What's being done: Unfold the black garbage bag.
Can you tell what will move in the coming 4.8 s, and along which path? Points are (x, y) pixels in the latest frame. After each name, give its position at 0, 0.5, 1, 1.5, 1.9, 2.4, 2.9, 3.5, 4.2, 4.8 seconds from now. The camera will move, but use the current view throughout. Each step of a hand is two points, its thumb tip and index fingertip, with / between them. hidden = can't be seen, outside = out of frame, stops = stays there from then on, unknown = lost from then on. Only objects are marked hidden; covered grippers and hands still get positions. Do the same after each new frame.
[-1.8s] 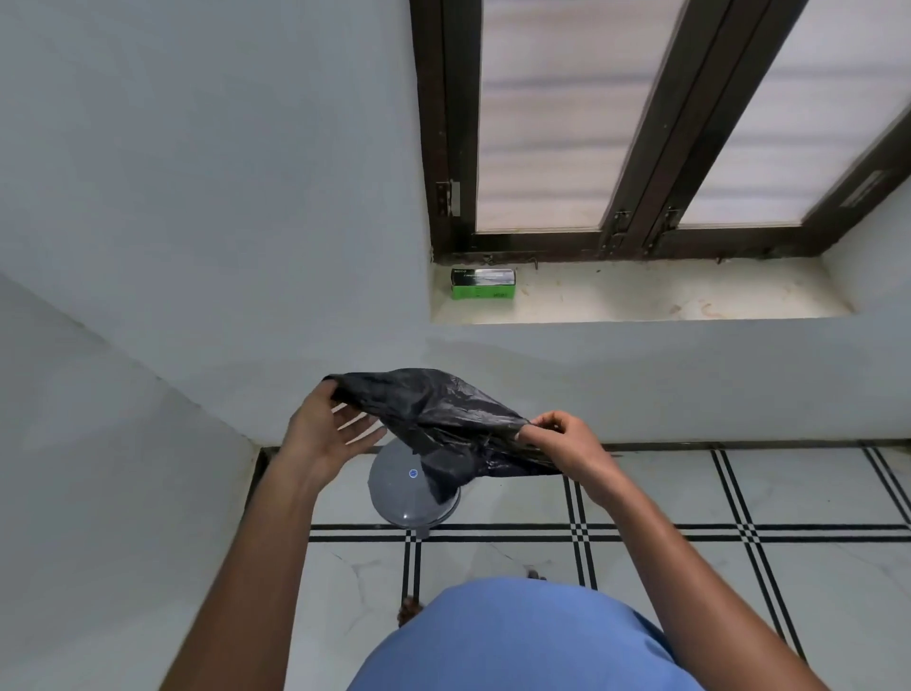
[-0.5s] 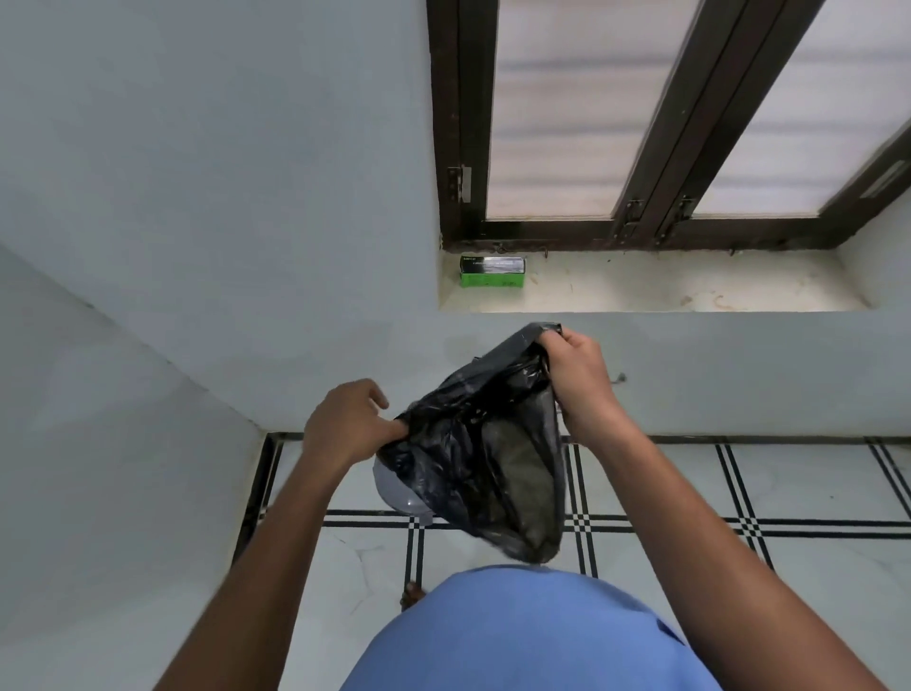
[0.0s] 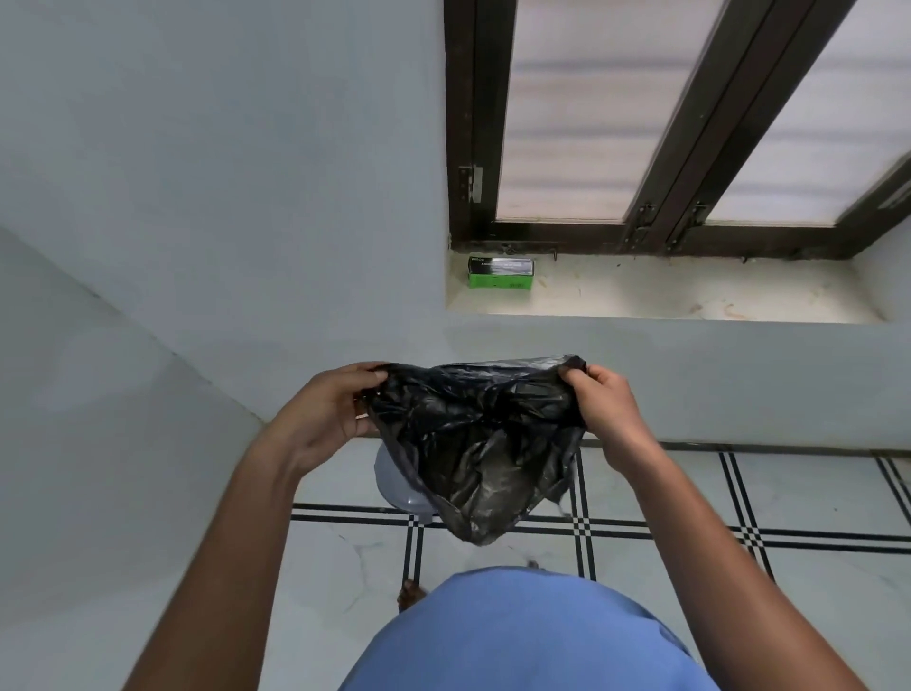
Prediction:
black garbage bag: (477, 439) (460, 461) (458, 421) (443, 432) (436, 428) (393, 452) (408, 438) (434, 419) (426, 431) (447, 506)
left hand: (385, 381)/(401, 379) (416, 348)/(447, 356) (363, 395)/(357, 398) (399, 425)/(393, 406) (394, 402)/(382, 398) (390, 381)/(390, 391) (356, 360)/(384, 387) (370, 407)/(375, 414) (373, 423)/(375, 423) (392, 498)/(408, 498)
right hand: (562, 372)/(553, 384) (476, 397)/(495, 416) (511, 400)/(539, 408) (490, 379)/(497, 375) (490, 415)/(510, 364) (410, 395)/(414, 384) (483, 349)/(478, 366) (477, 409)/(484, 407) (492, 451)/(498, 449) (506, 487)/(506, 495)

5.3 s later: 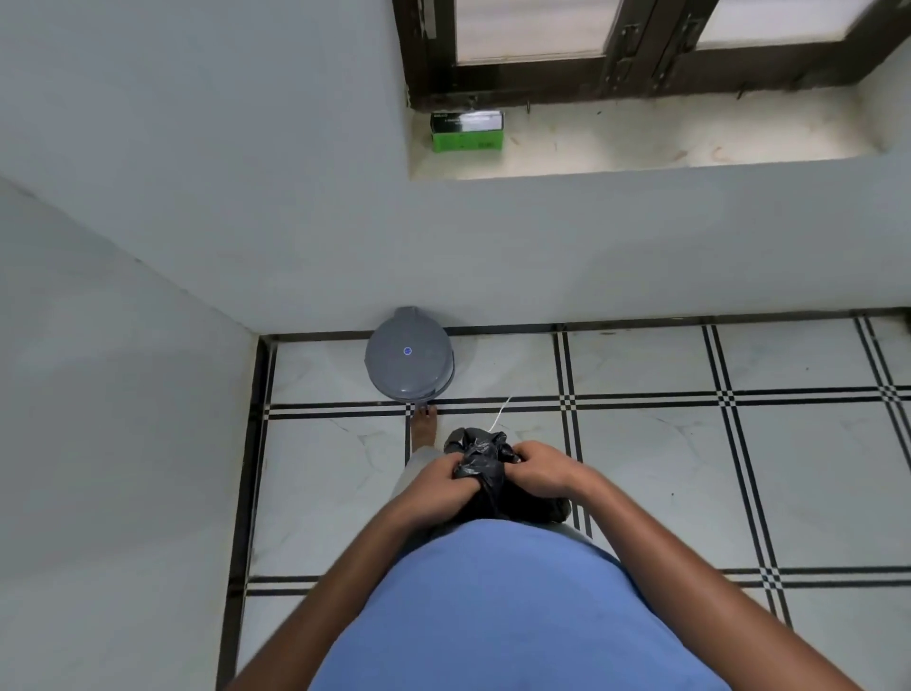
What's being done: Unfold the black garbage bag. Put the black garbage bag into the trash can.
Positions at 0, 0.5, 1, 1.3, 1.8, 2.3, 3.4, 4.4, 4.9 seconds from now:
black garbage bag: (487, 470) (473, 453) (439, 428) (419, 408) (392, 372) (381, 355) (395, 355) (399, 345) (406, 347)
left hand: (480, 486)/(488, 480) (458, 458)/(462, 463) (427, 426)/(437, 425) (403, 404)/(417, 409) (373, 371)/(385, 373) (365, 369)/(377, 366) (368, 357)/(368, 364) (356, 332)/(368, 332) (364, 359)/(361, 350)
right hand: (496, 469)/(503, 481) (484, 443)/(494, 456) (456, 406)/(468, 427) (437, 366)/(432, 390) (415, 336)/(405, 358) (405, 349)/(397, 356) (418, 342)/(425, 349) (437, 338)/(442, 341) (447, 362)/(449, 361)

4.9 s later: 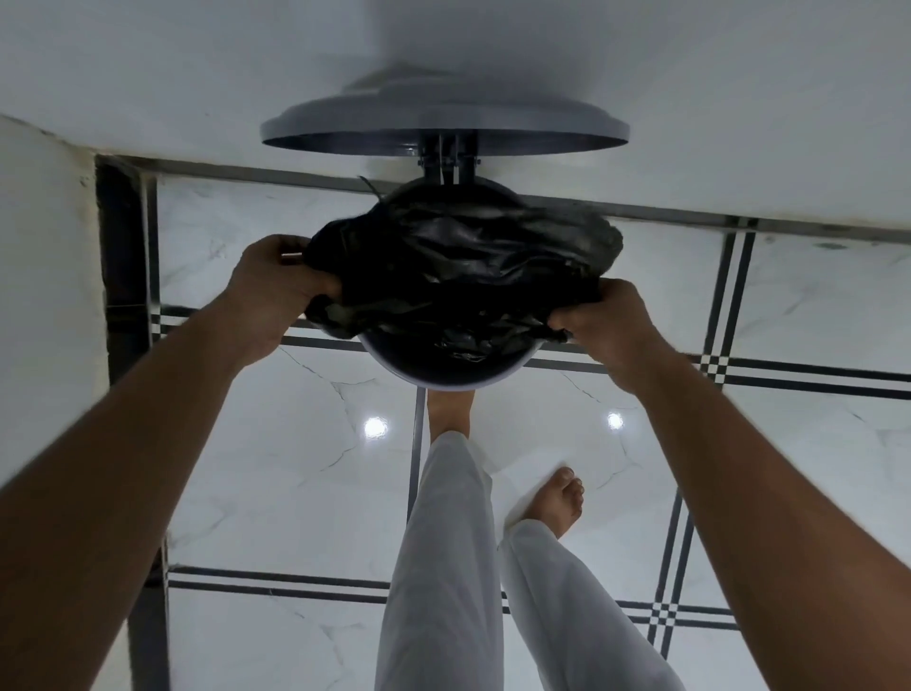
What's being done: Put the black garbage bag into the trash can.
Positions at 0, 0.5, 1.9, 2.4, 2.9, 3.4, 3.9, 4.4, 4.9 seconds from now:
black garbage bag: (455, 274) (435, 325) (447, 302) (452, 273) stops
left hand: (338, 301)/(330, 264) (333, 319)/(348, 325) (340, 249)/(344, 285) (329, 200)/(337, 211) (377, 168)/(376, 197) (411, 167)/(405, 199) (398, 172)/(386, 196) (396, 174)/(395, 203) (390, 172)/(390, 196)
right hand: (558, 329)/(562, 324) (543, 349)/(558, 356) (568, 261)/(550, 265) (553, 212)/(592, 243) (525, 184)/(529, 208) (576, 219)/(580, 218) (613, 208)/(620, 214) (526, 180)/(521, 213) (530, 177)/(532, 204)

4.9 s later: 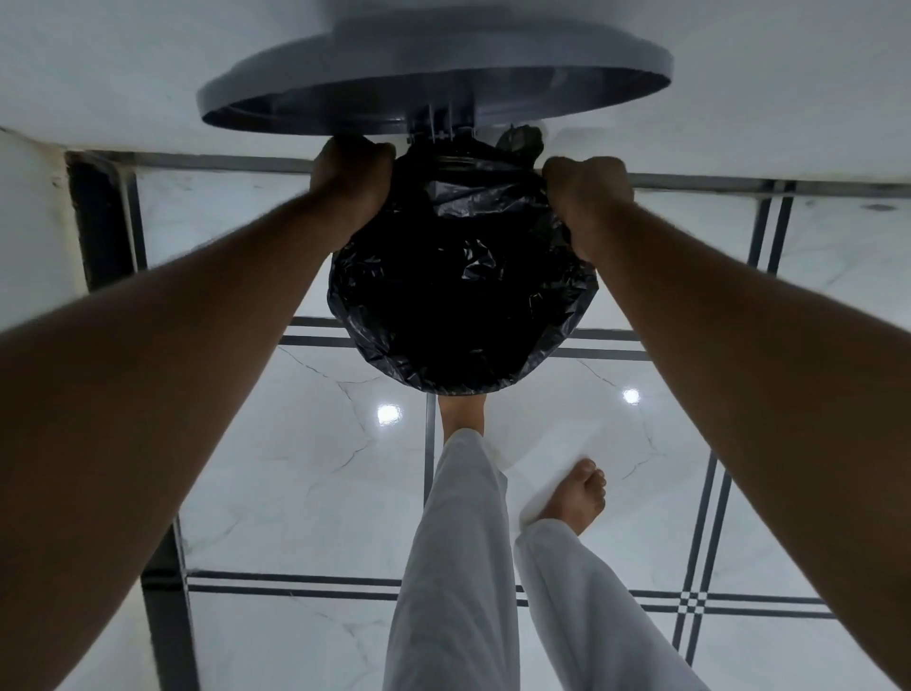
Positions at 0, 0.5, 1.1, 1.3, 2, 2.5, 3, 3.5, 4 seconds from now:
black garbage bag: (461, 266) (466, 264) (474, 252) (480, 257) (479, 252) (474, 255) (464, 257) (459, 272) (460, 270)
left hand: (384, 154)/(387, 183) (365, 148)/(365, 166) (353, 231)/(355, 215) (355, 238)/(356, 224) (354, 232)/(357, 220) (357, 231)/(358, 222) (340, 212)/(365, 233) (342, 279)/(354, 291) (340, 311)/(364, 326)
right hand: (546, 151)/(547, 182) (598, 137)/(597, 170) (426, 283)/(453, 268) (416, 300)/(454, 266) (394, 292)/(438, 267) (444, 302)/(443, 296) (436, 284)/(438, 290) (594, 229)/(561, 270) (581, 292)/(577, 311)

